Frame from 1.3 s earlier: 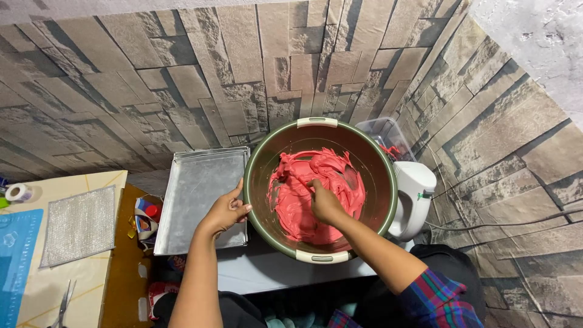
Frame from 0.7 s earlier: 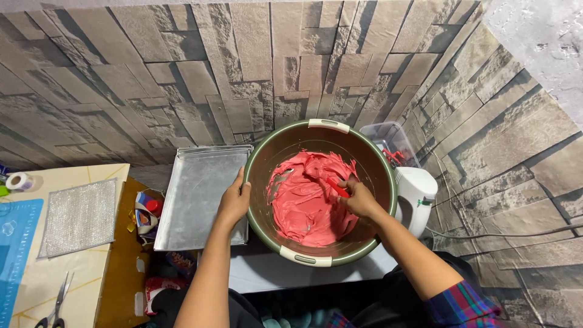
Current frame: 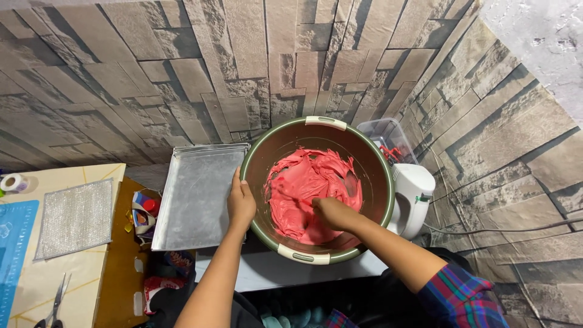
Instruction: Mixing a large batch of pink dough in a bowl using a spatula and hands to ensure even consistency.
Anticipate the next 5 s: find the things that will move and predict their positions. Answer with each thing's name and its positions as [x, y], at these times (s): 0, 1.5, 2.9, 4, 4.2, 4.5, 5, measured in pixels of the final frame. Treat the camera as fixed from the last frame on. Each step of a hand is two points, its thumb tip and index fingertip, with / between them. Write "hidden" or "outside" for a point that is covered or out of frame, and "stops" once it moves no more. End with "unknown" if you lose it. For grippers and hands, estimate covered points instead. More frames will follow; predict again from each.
red spatula: [305, 202] [308, 171] [300, 182] [343, 188] [338, 177] [304, 210] [351, 219]
left hand: [242, 182]/[239, 166] [245, 194]/[236, 175] [246, 189]/[236, 171] [246, 183]/[240, 165] stops
right hand: [319, 211]/[314, 212] [318, 176]/[314, 174] [312, 195]/[309, 188] [370, 199]/[367, 198] [350, 186]/[347, 182] [315, 211]/[313, 212] [369, 224]/[366, 219]

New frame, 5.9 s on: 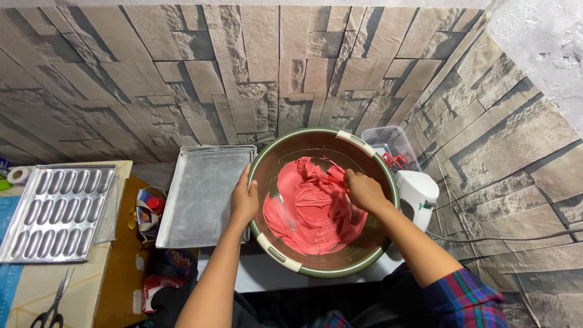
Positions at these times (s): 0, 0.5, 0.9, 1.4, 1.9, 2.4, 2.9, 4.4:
red spatula: [332, 180] [300, 208] [351, 228] [308, 227] [338, 195] [340, 201] [330, 242] [346, 190]
right hand: [349, 186]/[348, 183] [312, 217]/[313, 219] [367, 230]/[360, 229] [322, 231]/[318, 231] [348, 200]/[342, 196] [353, 214]/[347, 209] [340, 244]/[334, 243] [354, 195]/[351, 193]

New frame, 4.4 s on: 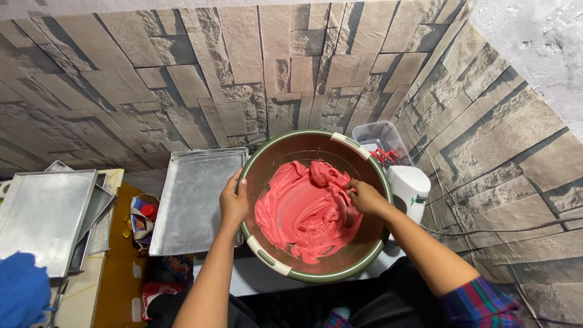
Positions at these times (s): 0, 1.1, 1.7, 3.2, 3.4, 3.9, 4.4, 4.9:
red spatula: [339, 187] [348, 198] [344, 230] [347, 191] [339, 186] [305, 198] [347, 234] [320, 239]
right hand: [347, 192]/[344, 190] [361, 225]/[356, 213] [358, 230]/[349, 231] [363, 207]/[358, 197] [352, 198]/[349, 191] [316, 204]/[310, 201] [368, 239]/[360, 236] [333, 239]/[325, 236]

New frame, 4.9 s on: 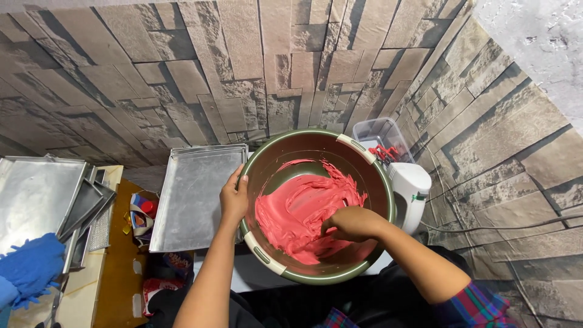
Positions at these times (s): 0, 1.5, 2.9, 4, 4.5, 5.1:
red spatula: [321, 236] [340, 189] [292, 207] [318, 230] [355, 221] [298, 221]
right hand: [333, 236]/[326, 233] [358, 208]/[349, 196] [313, 211]/[305, 209] [330, 230]/[327, 231] [367, 218]/[361, 216] [313, 229]/[308, 222]

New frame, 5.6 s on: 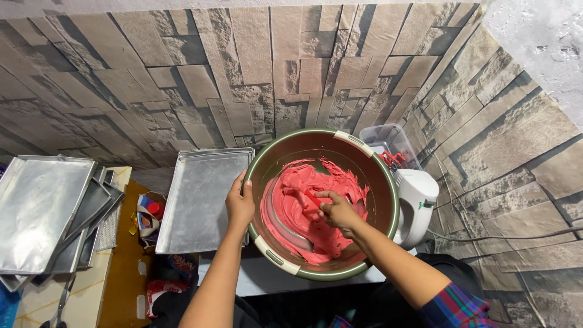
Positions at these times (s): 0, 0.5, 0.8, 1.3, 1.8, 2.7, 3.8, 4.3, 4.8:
red spatula: [311, 198] [323, 190] [322, 190] [320, 190] [318, 217] [327, 207] [300, 200] [313, 185] [315, 221]
right hand: [322, 204]/[317, 196] [342, 205]/[337, 197] [341, 205]/[335, 198] [336, 206]/[330, 199] [335, 225]/[330, 221] [356, 204]/[351, 204] [324, 208]/[316, 205] [330, 198]/[328, 194] [335, 217]/[327, 217]

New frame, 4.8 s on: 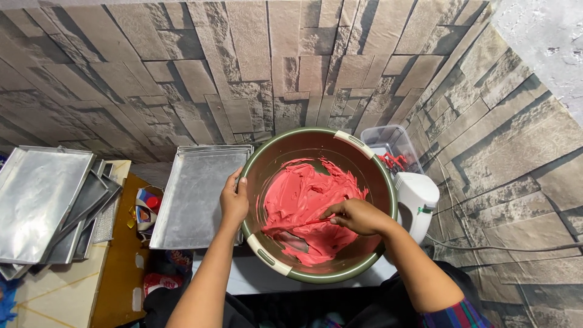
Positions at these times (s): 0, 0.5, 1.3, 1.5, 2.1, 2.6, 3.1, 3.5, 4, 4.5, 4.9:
red spatula: [311, 222] [299, 198] [293, 197] [312, 179] [314, 177] [325, 176] [346, 178] [347, 177] [320, 178] [349, 177] [316, 175]
right hand: [331, 219]/[324, 219] [320, 213]/[311, 206] [318, 218]/[305, 204] [338, 202]/[325, 189] [335, 209]/[322, 188] [347, 197]/[334, 182] [364, 201]/[356, 189] [362, 200]/[358, 185] [342, 201]/[332, 188] [367, 203]/[362, 186] [338, 201]/[327, 185]

